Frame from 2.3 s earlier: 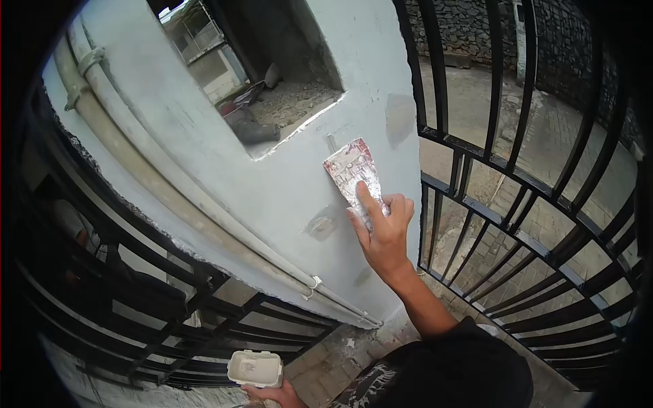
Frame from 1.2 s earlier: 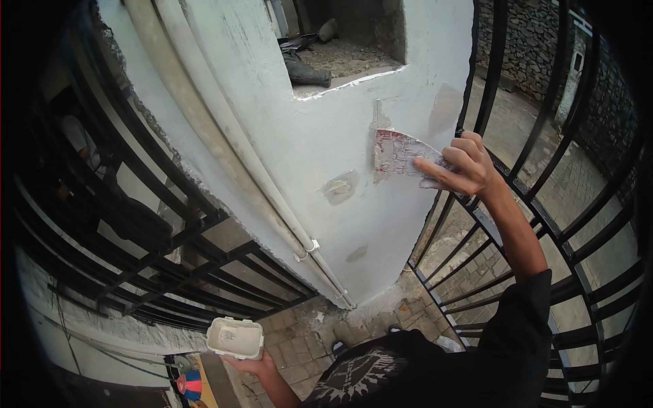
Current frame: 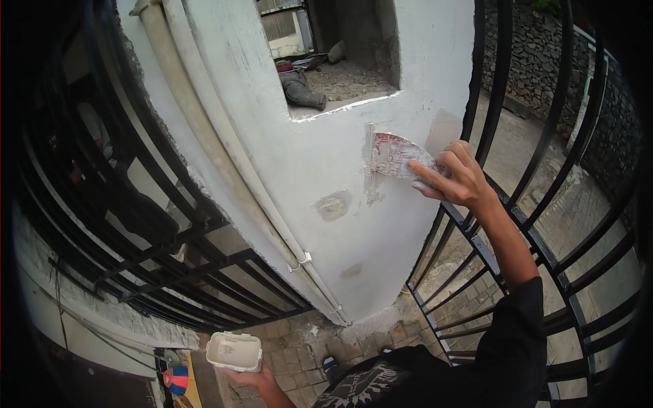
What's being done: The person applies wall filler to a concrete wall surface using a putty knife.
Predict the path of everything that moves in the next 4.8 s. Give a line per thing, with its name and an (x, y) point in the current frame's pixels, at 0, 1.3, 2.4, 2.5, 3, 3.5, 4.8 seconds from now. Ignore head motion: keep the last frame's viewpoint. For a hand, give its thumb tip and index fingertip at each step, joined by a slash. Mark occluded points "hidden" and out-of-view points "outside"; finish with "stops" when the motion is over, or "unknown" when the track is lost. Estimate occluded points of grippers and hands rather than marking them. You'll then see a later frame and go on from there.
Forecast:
filler-stained red putty knife: (403, 160) (403, 177) (403, 197) (396, 202) (403, 191) (406, 197) (398, 178)
white plastic tub of filler: (234, 352) (239, 347) (241, 348) (241, 348) (238, 354) (236, 361) (234, 365)
right hand: (418, 184)/(410, 164) (418, 199)/(412, 185) (420, 213)/(411, 204) (413, 217)/(403, 209) (418, 208)/(409, 198) (420, 213)/(413, 202) (413, 195)/(406, 180)

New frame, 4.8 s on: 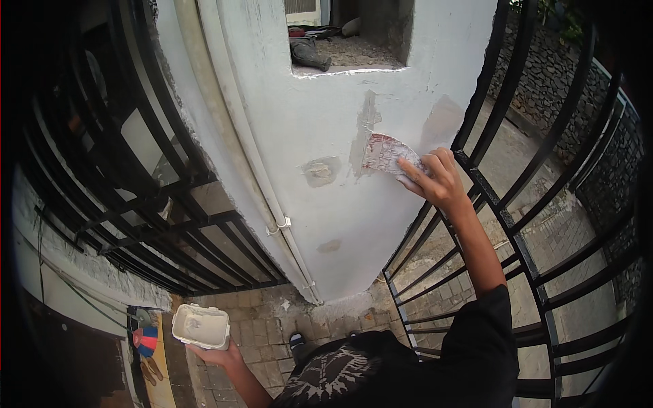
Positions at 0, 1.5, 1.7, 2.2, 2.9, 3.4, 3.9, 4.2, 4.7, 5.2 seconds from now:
filler-stained red putty knife: (392, 157) (378, 133) (366, 181) (389, 135) (387, 198) (397, 127) (426, 180) (412, 190) (381, 188) (392, 188)
white plastic tub of filler: (201, 327) (200, 325) (200, 328) (182, 309) (172, 274) (162, 278) (167, 271) stops
left hand: (185, 343)/(186, 321) (185, 341)/(187, 319) (183, 344)/(184, 320) (164, 323)/(169, 301) (152, 280)/(164, 266) (144, 285)/(155, 270) (149, 278)/(160, 264) stops
right hand: (405, 177)/(400, 160) (384, 168)/(387, 146) (368, 209)/(373, 190) (370, 157)/(396, 139) (378, 211)/(397, 202) (396, 143)/(411, 155) (425, 192)/(423, 201) (410, 201)/(409, 218) (375, 192)/(381, 200) (391, 196)/(396, 203)

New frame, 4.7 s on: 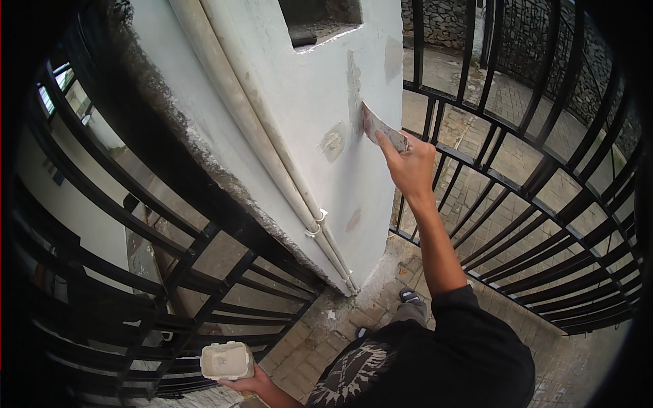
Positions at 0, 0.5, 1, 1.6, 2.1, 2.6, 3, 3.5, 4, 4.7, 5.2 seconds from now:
filler-stained red putty knife: (382, 131) (391, 125) (362, 144) (363, 122) (348, 122) (366, 113) (370, 96) (349, 77) (406, 105) (436, 143) (409, 150)
white plastic tub of filler: (227, 362) (229, 359) (229, 366) (229, 364) (229, 365) (231, 366) (233, 369) (232, 366) (233, 373) (240, 370) (266, 371)
left hand: (216, 380)/(215, 360) (219, 378)/(217, 358) (221, 386)/(218, 365) (221, 384)/(217, 364) (222, 386)/(212, 366) (222, 385)/(217, 364) (224, 389)/(218, 368) (223, 387)/(218, 366) (227, 391)/(221, 370) (231, 388)/(228, 370) (260, 393)/(250, 373)
right hand: (381, 135)/(386, 140) (397, 129)/(400, 135) (365, 157)/(372, 167) (361, 139)/(367, 146) (343, 148)/(353, 153) (364, 130)/(372, 136) (369, 109)/(375, 118) (349, 101)/(358, 108) (423, 111)/(420, 123) (456, 169)/(431, 152) (423, 180)/(428, 140)

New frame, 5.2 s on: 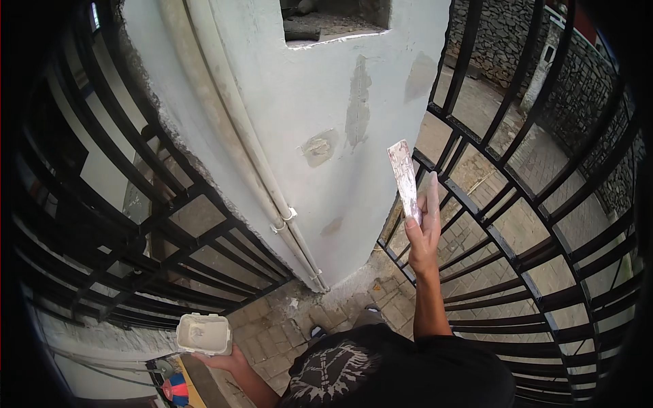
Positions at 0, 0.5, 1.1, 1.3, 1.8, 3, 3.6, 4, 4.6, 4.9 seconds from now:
filler-stained red putty knife: (405, 181) (342, 196) (329, 199) (325, 170) (322, 172) (331, 217) (339, 168) (341, 208) (346, 162) (336, 214)
white plastic tub of filler: (204, 335) (250, 371) (248, 393) (238, 379) (220, 361) (262, 391) (228, 374) (214, 381) (207, 369) (204, 362)
left hand: (191, 351)/(190, 330) (240, 392)/(230, 367) outside/(231, 391) (230, 401)/(221, 377) (210, 382)/(203, 357) outside/(241, 395) (219, 396)/(211, 373) (206, 401)/(198, 379) unknown
right hand: (405, 218)/(431, 176) (336, 235)/(341, 204) (330, 231)/(332, 199) (327, 213)/(329, 178) (320, 210)/(324, 180) (335, 248)/(330, 222) (333, 208)/(339, 176) (338, 244)/(342, 217) (340, 204)/(347, 167) (336, 239)/(334, 214)

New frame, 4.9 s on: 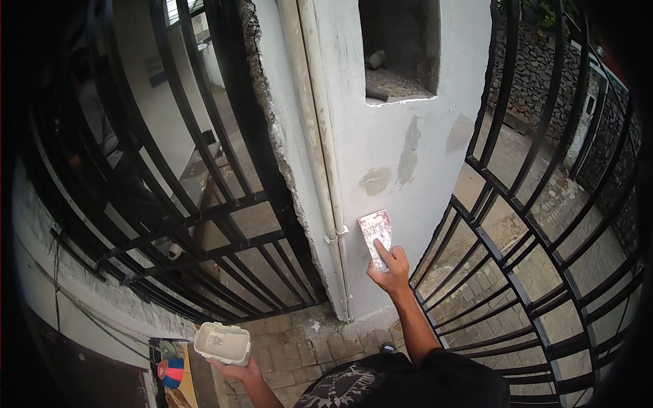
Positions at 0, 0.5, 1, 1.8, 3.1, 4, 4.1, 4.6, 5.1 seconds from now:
filler-stained red putty knife: (377, 238) (385, 182) (391, 196) (374, 234) (386, 148) (393, 167) (395, 174) (375, 223) (382, 196)
right hand: (374, 259)/(377, 236) (382, 211)/(387, 184) (380, 230)/(390, 200) (371, 254)/(375, 232) (386, 145)/(400, 138) (395, 178)/(405, 164) (394, 202)/(401, 177) (367, 247)/(375, 220) (367, 228)/(381, 199)

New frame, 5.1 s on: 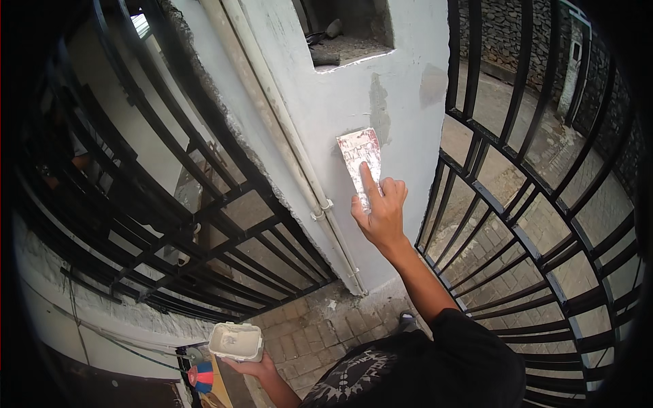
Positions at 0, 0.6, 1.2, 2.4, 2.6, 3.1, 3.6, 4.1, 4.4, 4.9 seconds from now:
filler-stained red putty knife: (362, 164) (362, 157) (356, 175) (371, 173) (370, 171) (357, 165) (360, 164) (348, 179) (371, 156) (385, 158)
white plastic tub of filler: (236, 343) (231, 349) (225, 350) (225, 357) (227, 359) (226, 356) (219, 347) (221, 358) (223, 365) (226, 367)
left hand: (220, 357)/(221, 336) (216, 364)/(217, 342) (211, 366)/(211, 345) (214, 373)/(213, 352) (214, 376)/(214, 355) (213, 372)/(214, 352) (205, 362)/(208, 343) (208, 372)/(208, 354) (211, 381)/(209, 363) (216, 382)/(214, 364)
right hand: (353, 199)/(361, 167) (353, 189)/(360, 161) (348, 204)/(356, 177) (369, 194)/(374, 172) (398, 179)/(381, 170) (341, 190)/(356, 165) (345, 195)/(355, 171) (341, 203)/(350, 181) (355, 187)/(365, 161) (395, 169)/(396, 167)

